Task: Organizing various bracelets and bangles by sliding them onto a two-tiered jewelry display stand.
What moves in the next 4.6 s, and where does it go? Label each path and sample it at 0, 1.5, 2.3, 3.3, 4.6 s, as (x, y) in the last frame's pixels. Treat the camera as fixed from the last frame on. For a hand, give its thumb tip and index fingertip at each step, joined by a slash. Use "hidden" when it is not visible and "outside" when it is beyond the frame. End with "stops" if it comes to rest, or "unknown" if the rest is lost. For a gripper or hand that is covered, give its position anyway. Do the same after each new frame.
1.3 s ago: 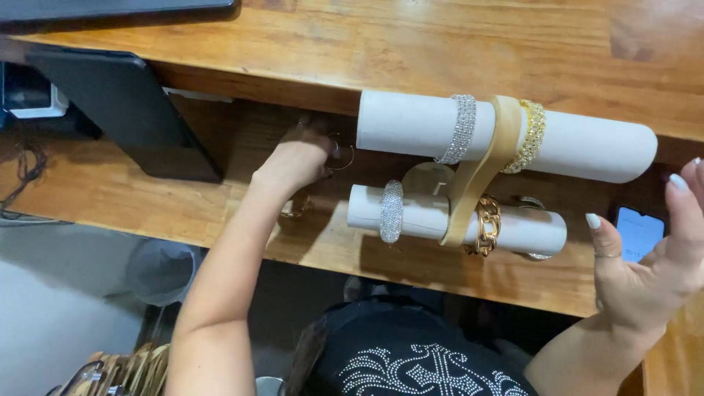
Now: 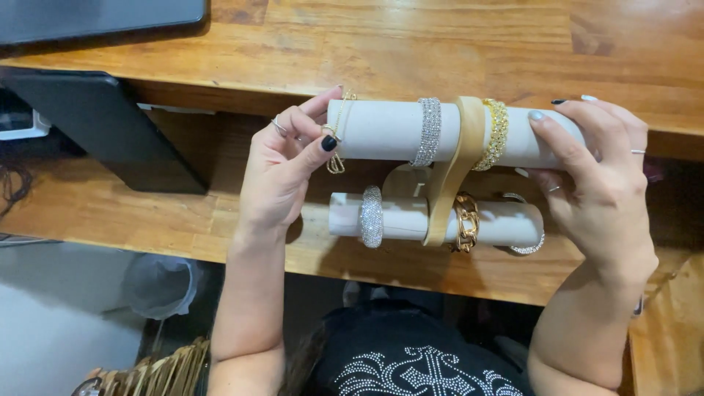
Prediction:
thin gold bow bangle: (338, 137) (377, 136) stops
gold rope knot bracelet: hidden (539, 228) (528, 225) (486, 230) (486, 230)
left hand: (332, 142)/(322, 144) (369, 187)/(326, 112) (345, 238)/(330, 187) (328, 243)/(302, 180) (335, 143)/(332, 99)
right hand: (538, 151)/(539, 122) (549, 227)/(543, 231) (506, 258)/(538, 203) (586, 242)/(592, 233) (582, 187)/(632, 126)

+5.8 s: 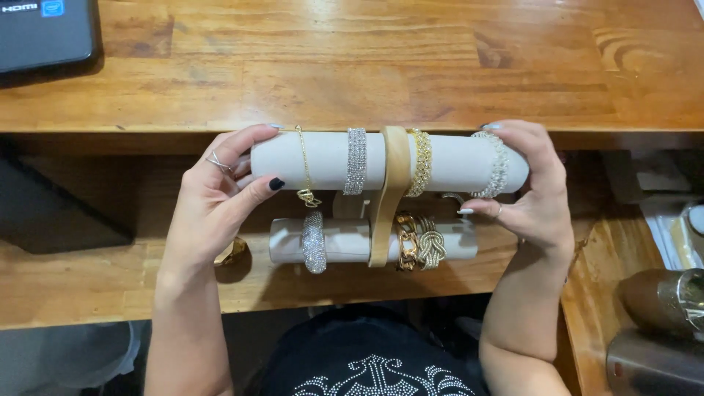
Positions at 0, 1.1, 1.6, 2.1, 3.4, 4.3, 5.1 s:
thin gold bow bangle: (305, 173) (305, 173) (305, 173) (305, 173) (305, 173) (350, 163) (351, 169)
wide hammered gold cuff: (231, 253) (231, 253) (231, 253) (208, 243) (320, 155) (292, 164) (297, 161)
slim silver rhinestone bangle: (453, 209) (453, 209) (453, 209) (453, 209) (453, 209) (458, 198) (467, 225)
left hand: (278, 180)/(273, 133) (299, 168)/(289, 125) (340, 162)/(339, 121) (243, 261)/(167, 208) (299, 155)/(291, 138) (242, 151)/(258, 137) (267, 162)/(258, 140)
right hand: (466, 209)/(495, 132) (447, 185)/(471, 126) (472, 177)/(480, 125) (481, 172)/(519, 200) (469, 175)/(495, 141) (460, 245)/(462, 221) (467, 226)/(465, 192)

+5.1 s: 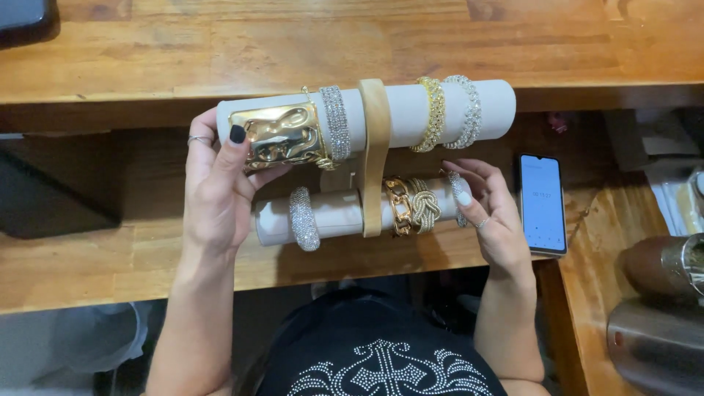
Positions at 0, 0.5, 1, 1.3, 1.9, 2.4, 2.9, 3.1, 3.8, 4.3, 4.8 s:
silver crystal bead bracelet: (468, 112) (468, 112) (468, 112) (468, 112) (468, 112) (468, 112) (468, 112) (468, 112) (468, 112) (498, 129) (509, 168)
wide hammered gold cuff: (276, 136) (280, 134) (279, 136) (288, 138) (288, 138) (195, 140) (229, 187) (232, 192) (207, 206) stops
left hand: (242, 137)/(234, 116) (244, 133)/(238, 112) (234, 147)/(205, 109) (322, 179)/(265, 114) (303, 167)/(298, 95) (233, 146)/(201, 112) (240, 208)/(203, 188) (247, 217)/(208, 193) (347, 177)/(345, 92) (330, 172)/(328, 98) (320, 173)/(311, 99)
right hand: (459, 200)/(458, 165) (444, 221)/(456, 162) (488, 226)/(529, 153) (500, 200)/(549, 147) (454, 166)/(481, 77) (462, 156)/(467, 90) (462, 156)/(468, 90) (455, 160)/(469, 88) (461, 156)/(475, 86) (461, 161)/(490, 85) (518, 152)/(521, 129)

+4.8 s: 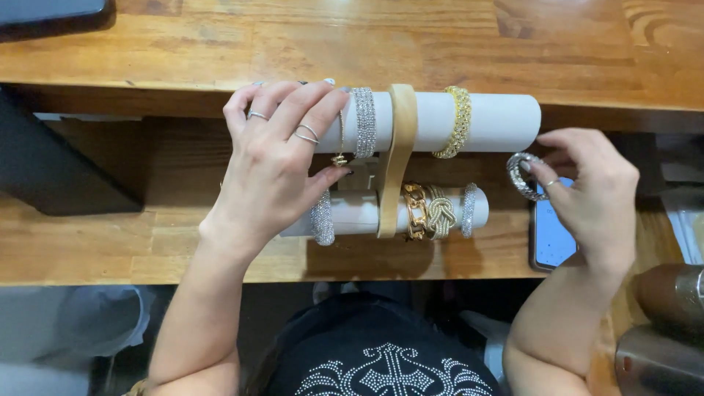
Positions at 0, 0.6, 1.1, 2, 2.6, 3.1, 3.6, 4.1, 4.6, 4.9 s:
thin gold bow bangle: (341, 137) (341, 137) (341, 137) (341, 137) (341, 137) (341, 137) (341, 137) (377, 133) (219, 144) (257, 239)
slim silver rhinestone bangle: (469, 210) (469, 210) (469, 218) (469, 221) (479, 213) (487, 218) (456, 238) stops
thick silver rhinestone cuff: (322, 219) (322, 219) (326, 215) (258, 213) (225, 240) (228, 233) stops
gold beaded crystal bracelet: (459, 122) (459, 122) (459, 122) (459, 122) (459, 122) (459, 122) (459, 122) (477, 125) stops
left hand: (341, 169)/(342, 95) (336, 193)/(276, 125) (345, 247)/(342, 190) (275, 236)/(270, 181) (220, 238)/(197, 219) (241, 249)/(209, 225) (318, 215)/(299, 183) (377, 166)/(383, 85) (258, 157)/(201, 103) (283, 252)/(243, 209)
right hand: (535, 164)/(539, 140) (495, 202)/(496, 184) (454, 236)/(463, 190) (462, 234)/(464, 194) (460, 239)/(486, 178) (506, 211)/(503, 198) (479, 210)/(489, 193) (439, 168)/(483, 90) (446, 156)/(480, 93) (453, 159)/(485, 95)

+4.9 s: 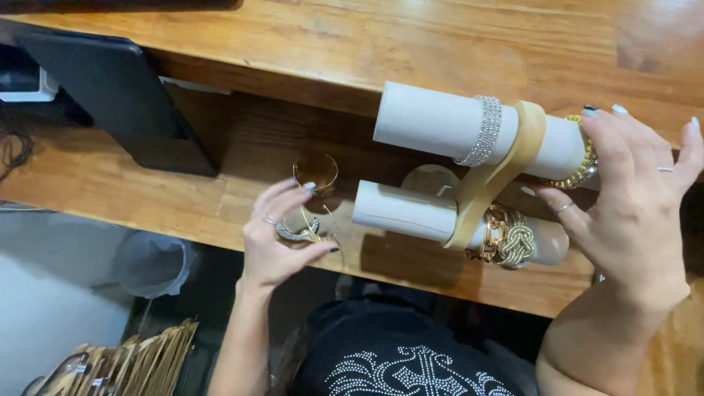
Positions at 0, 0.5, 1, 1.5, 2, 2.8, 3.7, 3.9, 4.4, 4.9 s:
thin gold bow bangle: (317, 225) (345, 238) (350, 238) (355, 237) stops
gold rope knot bracelet: (516, 241) (516, 241) (516, 241) (516, 241) (516, 241) (516, 241) (516, 241) (509, 239) (556, 252) (665, 216)
gold beaded crystal bracelet: (582, 155) (589, 160) (612, 162) (648, 198) (552, 219) stops
flat silver rhinestone band bracelet: (485, 132) (485, 132) (485, 132) (485, 132) (485, 132) (358, 112) (357, 227) stops
left hand: (337, 243)/(309, 194) (356, 246)/(343, 203) (450, 155)/(501, 110) (441, 144)/(474, 112) (425, 181)/(431, 164) (374, 140)/(358, 86) (356, 243)/(344, 202) (362, 247)/(335, 200) (377, 227)/(371, 202) (374, 227)/(367, 196)
right hand: (533, 185)/(585, 125) (536, 184)/(593, 131) (555, 186)/(611, 133) (596, 214)/(668, 189) (560, 245)/(577, 221) (560, 174)/(590, 127) (535, 263)/(574, 242) (481, 268)/(524, 217) (515, 269)/(545, 222) (631, 247)/(696, 180)

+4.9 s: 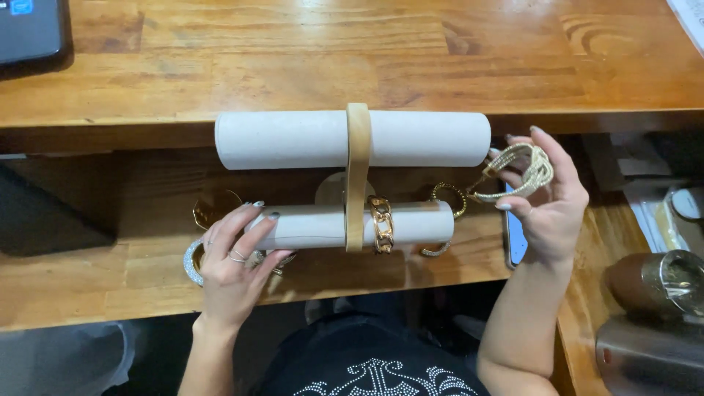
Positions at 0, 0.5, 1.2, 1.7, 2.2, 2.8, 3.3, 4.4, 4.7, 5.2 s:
gold rope knot bracelet: (517, 171) (481, 136) (429, 142) stops
gold chain link bangle: (382, 224) (382, 224) (382, 224) (422, 228) (501, 215) (346, 271) (220, 157) (226, 151) (211, 171) (221, 178)
two-tiered jewelry display stand: (356, 178) (356, 178) (356, 178) (356, 178) (356, 178) (356, 178) (356, 178) (353, 186) stops
left hand: (288, 248)/(270, 220) (289, 246)/(276, 218) (290, 242)/(272, 217) (294, 243)/(279, 218) (293, 245)/(275, 217) (354, 321)/(313, 234) (201, 170)/(211, 145) (227, 190)/(209, 122) (210, 212)/(194, 131) (248, 221)/(201, 146)
right hand: (505, 203)/(536, 134) (476, 174)/(482, 99) (391, 238)/(423, 179) (397, 254)/(411, 204) (485, 246)/(524, 187) (344, 309)/(354, 300) (355, 183)/(349, 123) (347, 187)/(339, 142) (355, 191)/(336, 158) (343, 171)/(331, 142)

